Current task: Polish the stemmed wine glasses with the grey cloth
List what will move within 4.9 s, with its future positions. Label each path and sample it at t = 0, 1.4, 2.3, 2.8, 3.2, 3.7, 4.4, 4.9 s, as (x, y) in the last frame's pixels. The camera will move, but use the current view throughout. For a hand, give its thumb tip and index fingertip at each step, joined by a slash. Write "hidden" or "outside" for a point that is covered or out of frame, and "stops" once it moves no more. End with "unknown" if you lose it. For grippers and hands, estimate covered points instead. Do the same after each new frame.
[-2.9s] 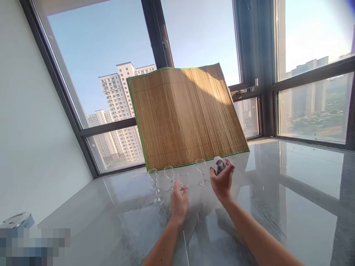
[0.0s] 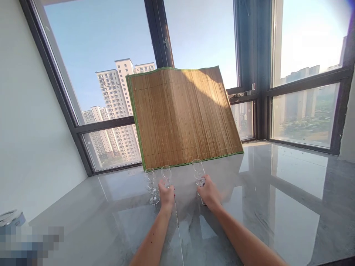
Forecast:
grey cloth: (201, 194) (178, 189) (189, 184) (181, 188) (181, 191) (173, 198) (180, 194) (175, 197)
clear stemmed wine glass: (166, 177) (173, 188) (176, 184) (175, 180) (183, 173) stops
clear stemmed wine glass: (153, 190) (153, 190) (153, 190) (153, 190) (153, 190) (150, 184) (163, 180) (165, 181)
left hand: (172, 187)/(163, 180) (175, 189)/(177, 190) (171, 188)/(172, 183) (177, 189)/(180, 187) (160, 185)/(164, 182) (153, 188)/(144, 185) (161, 189)/(162, 182) (162, 190)/(163, 182)
right hand: (202, 187)/(200, 180) (180, 191)/(174, 177) (191, 185)/(190, 173) (182, 191)/(180, 177) (183, 195)/(178, 185) (180, 203)/(174, 192) (188, 195)/(183, 184) (180, 198)/(180, 187)

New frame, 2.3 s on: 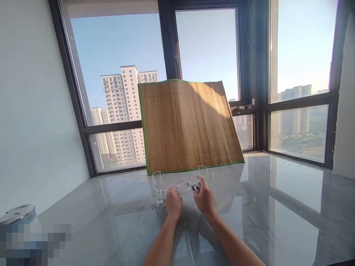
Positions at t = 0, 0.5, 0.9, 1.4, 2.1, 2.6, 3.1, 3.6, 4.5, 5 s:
grey cloth: (196, 188) (189, 192) (188, 195) (180, 202) (187, 198) (182, 201) (185, 210) (189, 195) (191, 192) (187, 191)
clear stemmed wine glass: (184, 188) (182, 184) (191, 177) stops
clear stemmed wine glass: (159, 194) (159, 194) (159, 194) (157, 187) (169, 184) (171, 185) (169, 185) (176, 189) (175, 186) (182, 192)
left hand: (178, 192)/(179, 187) (184, 193)/(186, 192) (169, 188)/(172, 185) (160, 191)/(151, 187) (168, 193)/(168, 186) (168, 193)/(169, 186) (169, 191)/(169, 187) (180, 191)/(180, 189) (181, 190)/(179, 187) (179, 195)/(183, 195)
right hand: (198, 189)/(197, 178) (190, 194)/(188, 181) (191, 198)/(186, 189) (187, 207)/(181, 196) (195, 199)/(190, 188) (187, 202)/(186, 192) (188, 207)/(195, 190) (192, 198)/(191, 183) (192, 197)/(193, 182) (192, 198)/(189, 184)

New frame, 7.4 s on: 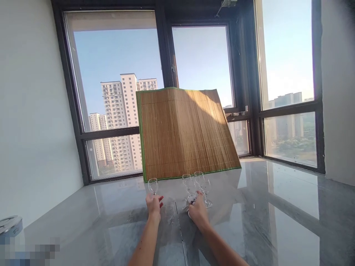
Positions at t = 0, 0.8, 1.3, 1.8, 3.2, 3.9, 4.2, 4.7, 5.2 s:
grey cloth: (190, 206) (187, 236) (202, 223) (207, 214) (211, 213) (219, 208) (220, 207) (220, 210) (220, 210)
clear stemmed wine glass: (154, 189) (163, 191) (193, 213) (199, 210) (194, 209) (176, 194) (175, 195) (176, 192) (176, 192)
left hand: (158, 195)/(151, 191) (163, 192)/(164, 191) (193, 219)/(198, 215) (194, 213)/(197, 213) (195, 214)/(193, 211) (179, 202)/(177, 197) (176, 202)/(176, 204) (178, 200)/(179, 202) (180, 195)/(177, 193)
right hand: (192, 206)/(197, 191) (192, 241)/(188, 207) (215, 226)/(200, 210) (218, 219)/(209, 198) (217, 220)/(208, 188) unknown

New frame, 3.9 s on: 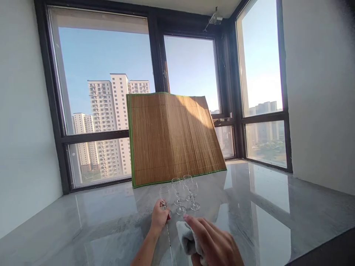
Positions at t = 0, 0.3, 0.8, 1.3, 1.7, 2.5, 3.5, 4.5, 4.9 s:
clear stemmed wine glass: (180, 200) (180, 200) (180, 200) (180, 200) (180, 200) (180, 200) (136, 218) (132, 214) (132, 214)
clear stemmed wine glass: (165, 199) (165, 200) (166, 198) (165, 197) (140, 194) (134, 198) stops
left hand: (168, 207)/(166, 203) (166, 207)/(165, 210) (167, 206)/(168, 207) (170, 200)/(167, 199) (145, 199)/(145, 201) (142, 199)/(136, 194) (145, 219)/(141, 220) (162, 212)/(157, 207) (179, 191)/(178, 192)

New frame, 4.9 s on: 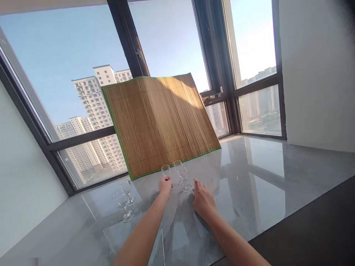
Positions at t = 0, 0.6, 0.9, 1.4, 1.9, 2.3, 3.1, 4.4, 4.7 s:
grey cloth: (193, 194) (193, 194) (193, 194) (193, 194) (193, 194) (193, 194) (193, 194) hidden (132, 217)
clear stemmed wine glass: (184, 178) (184, 178) (184, 178) (184, 178) (183, 177) (151, 195) (138, 213) (111, 236) (109, 235)
clear stemmed wine glass: (166, 174) (140, 184) stops
clear stemmed wine glass: (179, 171) (179, 171) (179, 171) (179, 171) (177, 172) (143, 194) (135, 201) stops
left hand: (172, 178)/(171, 179) (151, 186)/(146, 185) (175, 187)/(166, 181) (189, 176)/(179, 175) (186, 182)/(184, 180) (154, 200)/(154, 196) (145, 218)/(146, 215) (121, 236)/(121, 230) (119, 234)/(120, 233)

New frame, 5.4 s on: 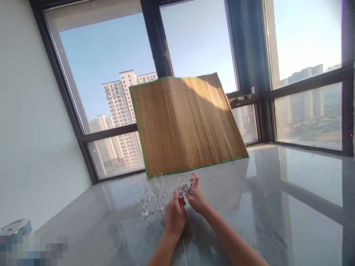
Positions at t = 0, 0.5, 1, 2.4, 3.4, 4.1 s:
grey cloth: (187, 188) (184, 187) (194, 181) (193, 194) (193, 187) (185, 189)
clear stemmed wine glass: (183, 188) (176, 190) (185, 190) (187, 197) (180, 190) (183, 196)
left hand: (180, 198)/(179, 188) (175, 201)/(174, 193) (179, 204)/(181, 194) (179, 206)/(184, 200) (176, 202)/(177, 194) (180, 206)/(183, 202)
right hand: (189, 192)/(190, 174) (186, 191)/(186, 175) (197, 186)/(195, 173) (198, 198)/(189, 185) (190, 192)/(188, 179) (191, 193)/(184, 183)

